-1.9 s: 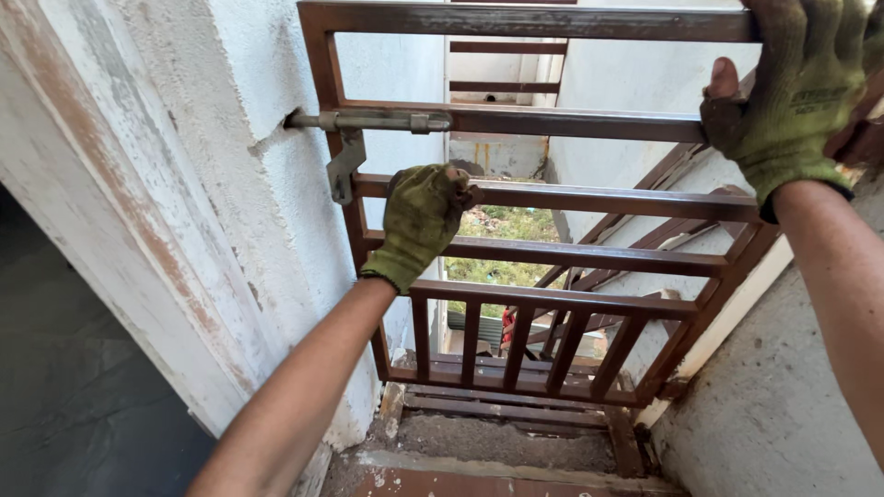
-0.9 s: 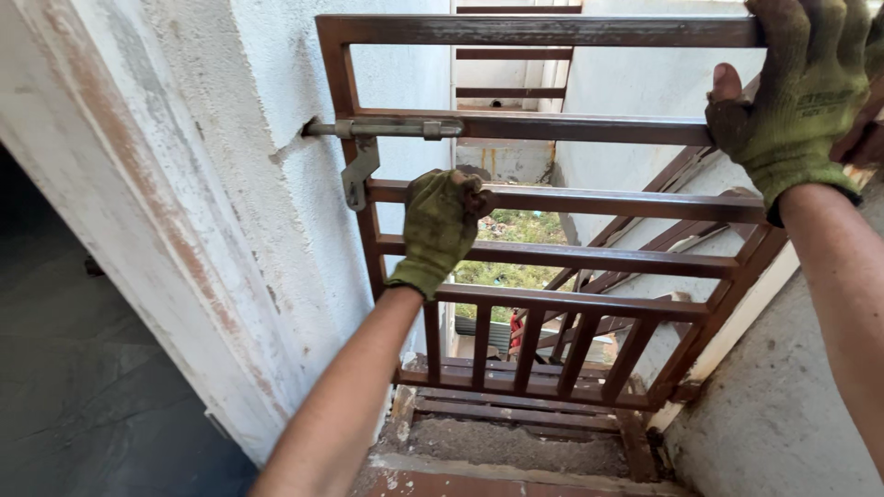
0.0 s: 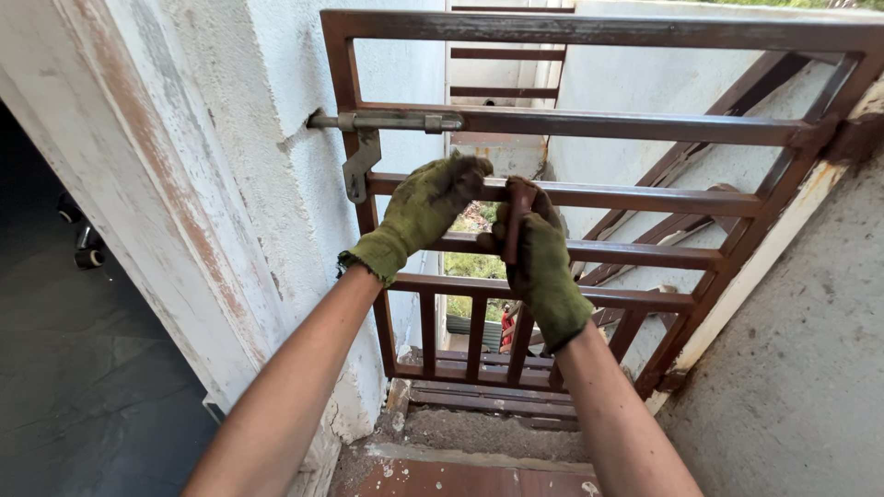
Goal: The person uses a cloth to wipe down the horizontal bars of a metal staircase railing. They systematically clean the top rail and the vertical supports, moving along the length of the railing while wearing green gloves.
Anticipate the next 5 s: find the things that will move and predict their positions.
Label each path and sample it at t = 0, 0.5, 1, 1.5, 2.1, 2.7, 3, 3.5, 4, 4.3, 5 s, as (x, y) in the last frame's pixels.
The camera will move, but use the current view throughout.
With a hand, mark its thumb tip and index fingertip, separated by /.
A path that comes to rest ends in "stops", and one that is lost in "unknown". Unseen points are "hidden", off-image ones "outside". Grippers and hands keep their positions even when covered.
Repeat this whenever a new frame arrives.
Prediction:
folded reddish-brown abrasive cloth: (517, 218) (529, 242) (492, 188) (469, 195) (446, 185) (385, 187) (470, 195) (485, 198) (510, 199) (405, 186) (419, 196)
left hand: (479, 180)/(486, 172) (398, 37)/(378, 13) (414, 40)/outside (411, 37)/(395, 1) (412, 33)/(395, 5) (409, 29)/outside (403, 32)/outside (401, 32)/outside (407, 37)/outside (410, 33)/outside (403, 29)/outside
right hand: (521, 194)/(510, 185) (535, 213)/(521, 212) (481, 183)/(496, 176) (467, 188)/(469, 183) (434, 179)/(449, 177) (403, 172)/(415, 163) (458, 187)/(473, 176) (474, 189)/(487, 176) (499, 194)/(510, 177) (409, 180)/(415, 170) (418, 189)/(427, 168)

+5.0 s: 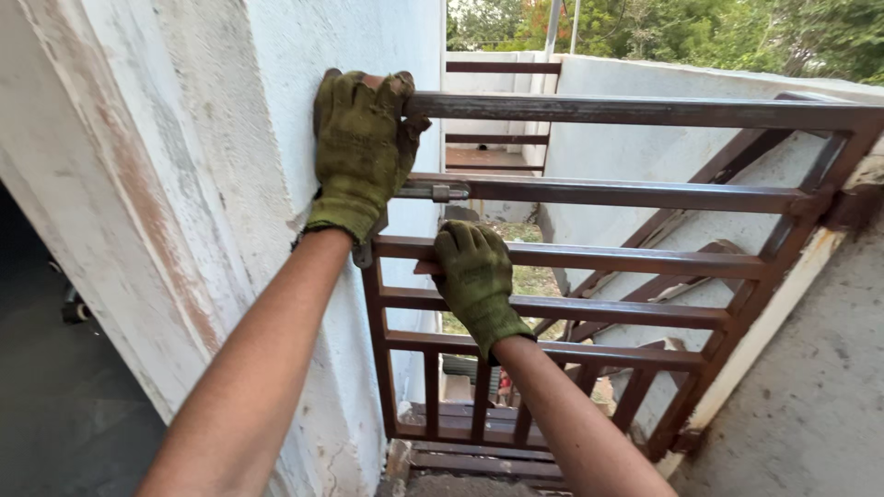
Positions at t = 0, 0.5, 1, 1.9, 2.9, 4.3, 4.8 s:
folded reddish-brown abrasive cloth: (430, 266) (425, 250) (476, 255) (388, 252) (383, 251) (383, 252) (382, 258)
right hand: (428, 259)/(439, 240) (418, 240)/(429, 238) (467, 245)/(487, 239) (395, 245)/(397, 235) (390, 264)/(390, 235) (378, 243)/(392, 237) (381, 257)/(387, 235)

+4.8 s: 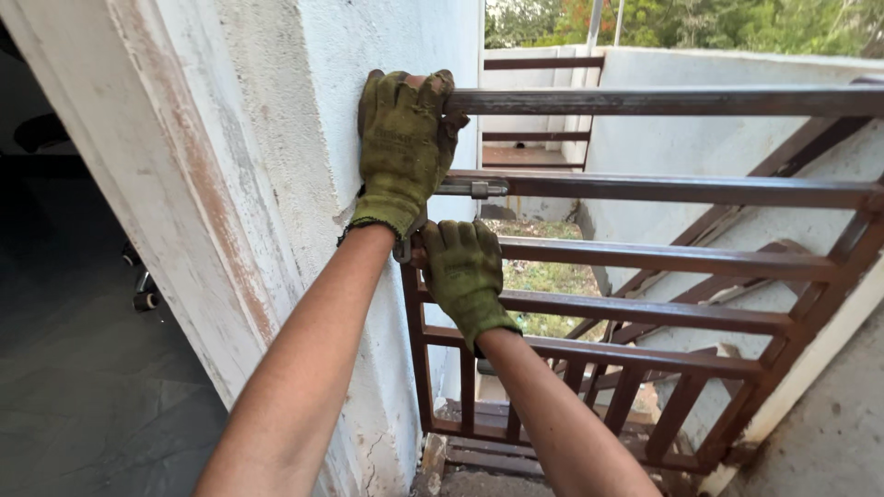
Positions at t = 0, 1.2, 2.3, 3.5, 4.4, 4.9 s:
folded reddish-brown abrasive cloth: (421, 254) (618, 256) (640, 260) (560, 250) (590, 248) (669, 258)
left hand: (454, 107)/(443, 77) (455, 104)/(448, 77) (478, 131)/(457, 64) (474, 126)/(457, 66) (476, 125)/(457, 64) (468, 125)/(449, 71)
right hand: (421, 253)/(426, 231) (608, 248)/(617, 231) (637, 252)/(639, 241) (550, 253)/(556, 233) (580, 244)/(584, 228) (656, 253)/(670, 231)

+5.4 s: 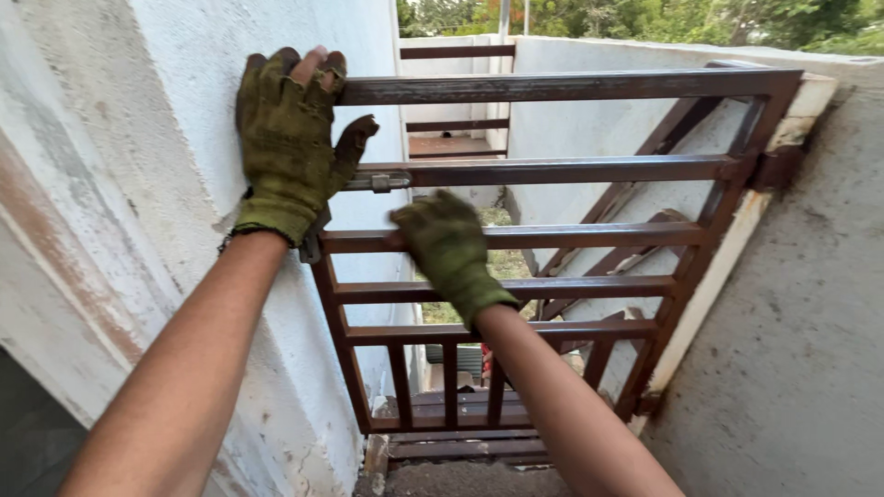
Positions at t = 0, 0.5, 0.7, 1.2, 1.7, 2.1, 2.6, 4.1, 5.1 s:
folded reddish-brown abrasive cloth: (398, 239) (622, 247) (549, 246) (711, 252) (673, 254) (670, 257) (665, 254) (700, 248) (673, 239)
left hand: (366, 122)/(335, 64) (371, 127)/(341, 70) (372, 131)/(345, 74) (364, 129)/(346, 88) (361, 137)/(343, 94) (358, 137)/(343, 96) (358, 139)/(343, 97) (364, 137)/(350, 98) (358, 137)/(339, 102)
right hand: (404, 232)/(400, 219) (614, 237)/(609, 222) (546, 242)/(539, 238) (708, 235)/(711, 246) (669, 240)/(677, 251) (664, 243)/(670, 249) (660, 242)/(675, 255) (690, 242)/(681, 246) (661, 250)/(657, 247)

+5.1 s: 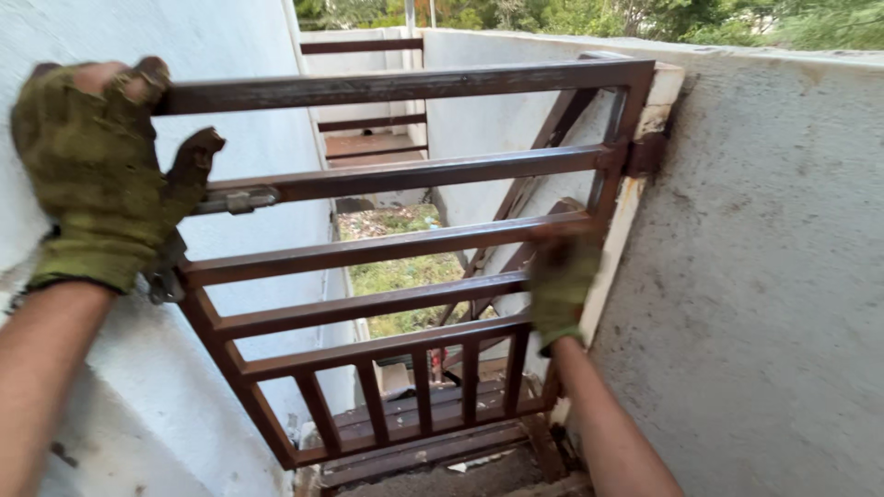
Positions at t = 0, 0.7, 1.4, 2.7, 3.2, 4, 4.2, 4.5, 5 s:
folded reddish-brown abrasive cloth: (559, 231) (557, 243) (570, 231) (532, 242) (582, 245) (556, 244) (561, 240) (587, 239) (602, 233)
right hand: (550, 243)/(547, 240) (574, 232)/(586, 244) (554, 229)/(557, 232) (517, 233)/(529, 251) (580, 229)/(587, 231) (540, 230)/(552, 239) (545, 235)/(561, 247) (569, 227)/(583, 236) (587, 223)/(594, 243)

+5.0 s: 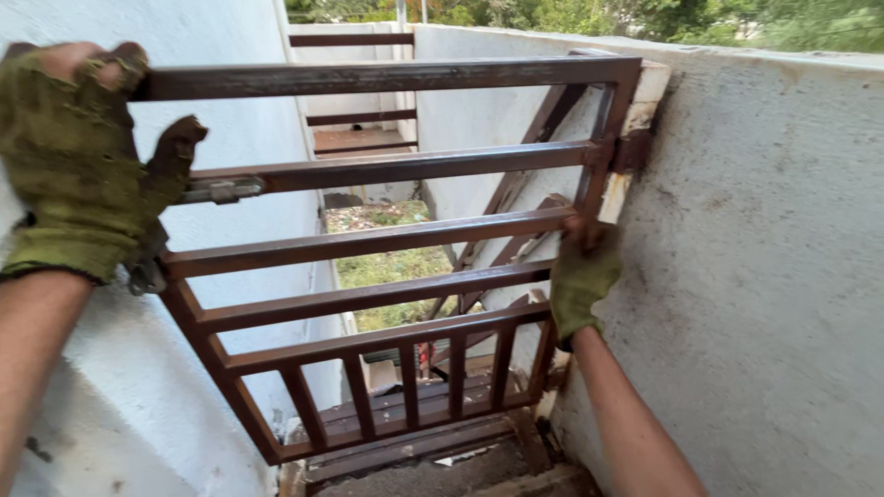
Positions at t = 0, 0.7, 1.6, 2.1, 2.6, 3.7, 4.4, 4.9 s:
folded reddish-brown abrasive cloth: (586, 229) (586, 236) (589, 226) (568, 227) (617, 184) (615, 199) (625, 193) (618, 194)
left hand: (168, 142)/(130, 96) (170, 136)/(129, 97) (177, 141)/(134, 104) (167, 130)/(135, 87) (176, 131)/(136, 89) (188, 131)/(133, 93) stops
right hand: (571, 219)/(578, 238) (569, 223)/(572, 240) (578, 216)/(583, 227) (552, 222)/(556, 228) (609, 182)/(649, 180) (599, 185)/(611, 209) (630, 174)/(631, 183) (609, 180)/(614, 200)

